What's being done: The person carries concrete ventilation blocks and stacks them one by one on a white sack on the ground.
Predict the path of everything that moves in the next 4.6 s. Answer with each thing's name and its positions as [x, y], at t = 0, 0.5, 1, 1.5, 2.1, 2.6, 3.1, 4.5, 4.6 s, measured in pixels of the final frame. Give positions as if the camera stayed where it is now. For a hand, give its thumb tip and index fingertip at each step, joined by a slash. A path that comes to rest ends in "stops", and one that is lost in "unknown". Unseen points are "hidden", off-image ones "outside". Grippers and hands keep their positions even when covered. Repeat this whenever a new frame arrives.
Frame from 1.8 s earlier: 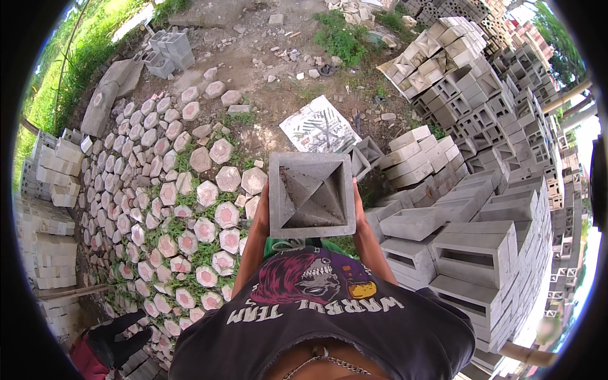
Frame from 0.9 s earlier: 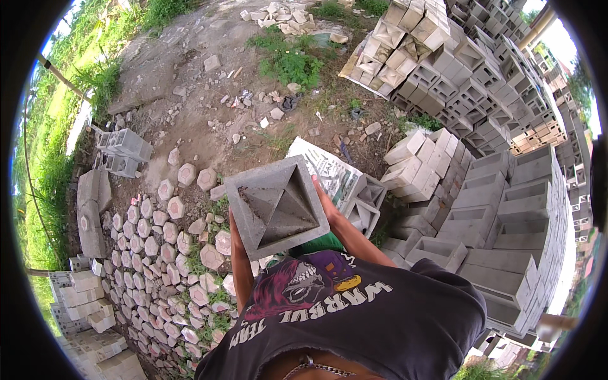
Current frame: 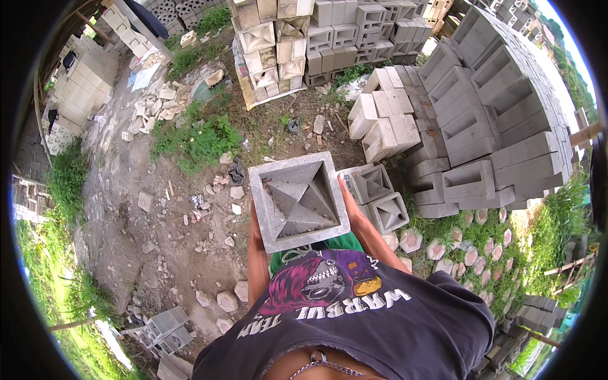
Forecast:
light gray concrete ventilation block: [298, 200] [332, 144] [382, 139] [399, 123] [361, 162] [365, 177] [377, 181] stops
left hand: [251, 200]/[263, 191] [296, 118]/[307, 124] [363, 108]/[371, 120] [396, 100]/[400, 114] [350, 154]/[347, 160] [353, 167]/[349, 165] [365, 173]/[365, 171] [384, 165]/[381, 172] [383, 165]/[380, 172]
right hand: [341, 174]/[321, 177] [377, 148]/[353, 143] [417, 157]/[399, 153] [400, 141]/[406, 150] [353, 178]/[356, 194] [360, 192]/[364, 199] [374, 196]/[381, 201] [368, 193]/[360, 198] [368, 194]/[360, 200]

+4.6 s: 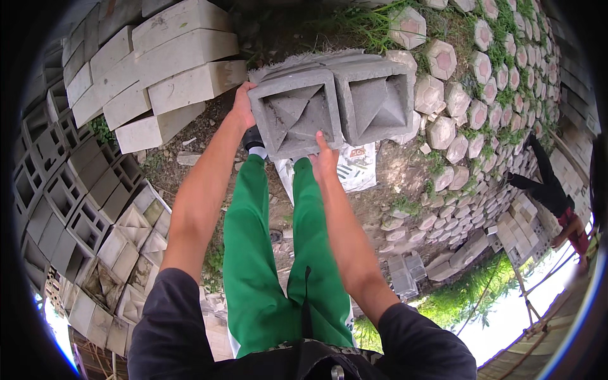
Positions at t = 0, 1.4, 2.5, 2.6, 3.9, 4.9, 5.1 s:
left hand: [256, 83]/[271, 87] [361, 288]/[338, 290] [571, 205]/[558, 200] [576, 203]/[562, 198] unknown
right hand: [320, 132]/[324, 133] [404, 282]/[393, 276] [545, 234]/[543, 234] [548, 234]/[546, 232] unknown

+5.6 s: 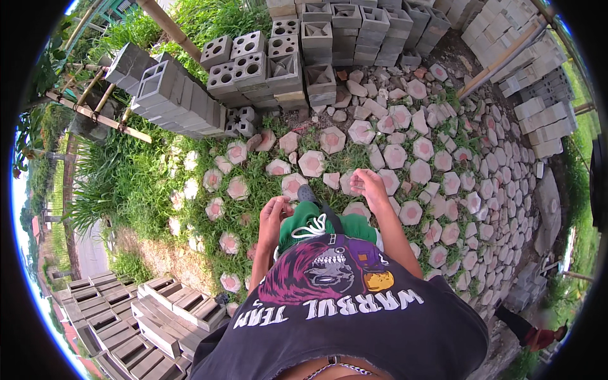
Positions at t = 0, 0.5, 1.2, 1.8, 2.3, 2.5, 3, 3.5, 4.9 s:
dark gray concrete ventilation block: [283, 67] [283, 67] [283, 67] [284, 70] [292, 80] [291, 71] [263, 63] [244, 104] [240, 313]
left hand: [280, 200]/[289, 201] [259, 132]/[267, 135] [279, 90]/[282, 96] [277, 84]/[268, 93] [287, 97]/[277, 106] [270, 96]/[272, 107] [237, 86]/[251, 89] [244, 148]/[252, 134] [277, 321]/[271, 307]
right hand: [358, 172]/[356, 176] [338, 134]/[336, 140] [328, 81]/[331, 88] [291, 78]/[302, 70] [310, 92]/[316, 89] [314, 82]/[320, 81] [290, 59]/[282, 59] [260, 81]/[242, 94] [210, 310]/[229, 307]

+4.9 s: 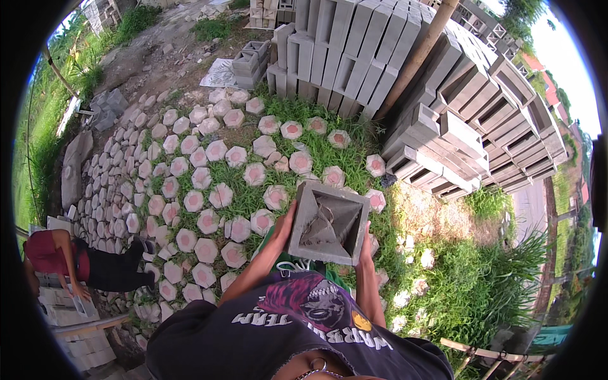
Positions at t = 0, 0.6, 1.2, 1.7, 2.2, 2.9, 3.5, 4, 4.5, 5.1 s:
dark gray concrete ventilation block: [329, 224] [317, 129] [299, 75] [246, 57] [210, 54] [190, 38] [179, 22] [183, 18] [201, 1] [216, 8]
left hand: [294, 204]/[304, 214] [285, 135]/[298, 149] [268, 100]/[282, 113] [229, 82]/[241, 96] [193, 76]/[207, 84] [172, 55]/[180, 59] [165, 40]/[172, 43] [172, 32]/[179, 36] unknown
right hand: [370, 222]/[351, 218] [356, 134]/[339, 137] [324, 81]/[312, 93] [277, 59]/[269, 72] [239, 57]/[235, 71] [208, 42]/[205, 53] [195, 24]/[198, 33] [199, 20]/[200, 29] [216, 5]/[215, 14] [218, 19]/[218, 26]

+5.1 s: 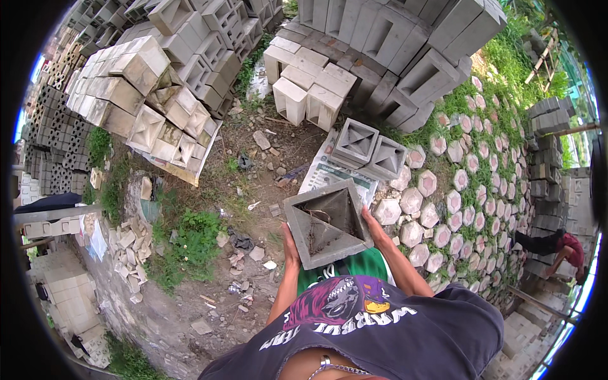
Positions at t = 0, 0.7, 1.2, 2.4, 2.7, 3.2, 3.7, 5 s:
dark gray concrete ventilation block: [328, 223] [335, 222] [330, 191] [333, 184] [332, 182] [334, 181] [331, 183] [338, 177]
left hand: [282, 227]/[298, 223] [310, 204]/[317, 213] [323, 177]/[321, 180] [324, 179]/[324, 174] [323, 177]/[323, 172] [325, 175]/[324, 170] [323, 175]/[323, 174] [323, 182]/[319, 181]
right hand: [364, 208]/[352, 212] [353, 227]/[353, 225] [343, 193]/[345, 195] [342, 186]/[345, 187] [342, 184]/[344, 184] [343, 182]/[346, 183] [342, 183]/[346, 183] [336, 194]/[338, 196]

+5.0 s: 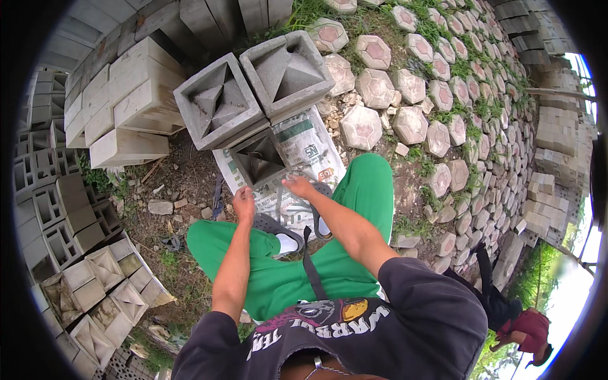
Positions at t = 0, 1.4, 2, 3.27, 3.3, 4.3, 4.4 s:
left hand: [248, 187]/[245, 187] [491, 69]/[467, 89] outside unknown
right hand: [279, 181]/[285, 176] [524, 145]/[510, 156] [523, 36]/[516, 46] unknown

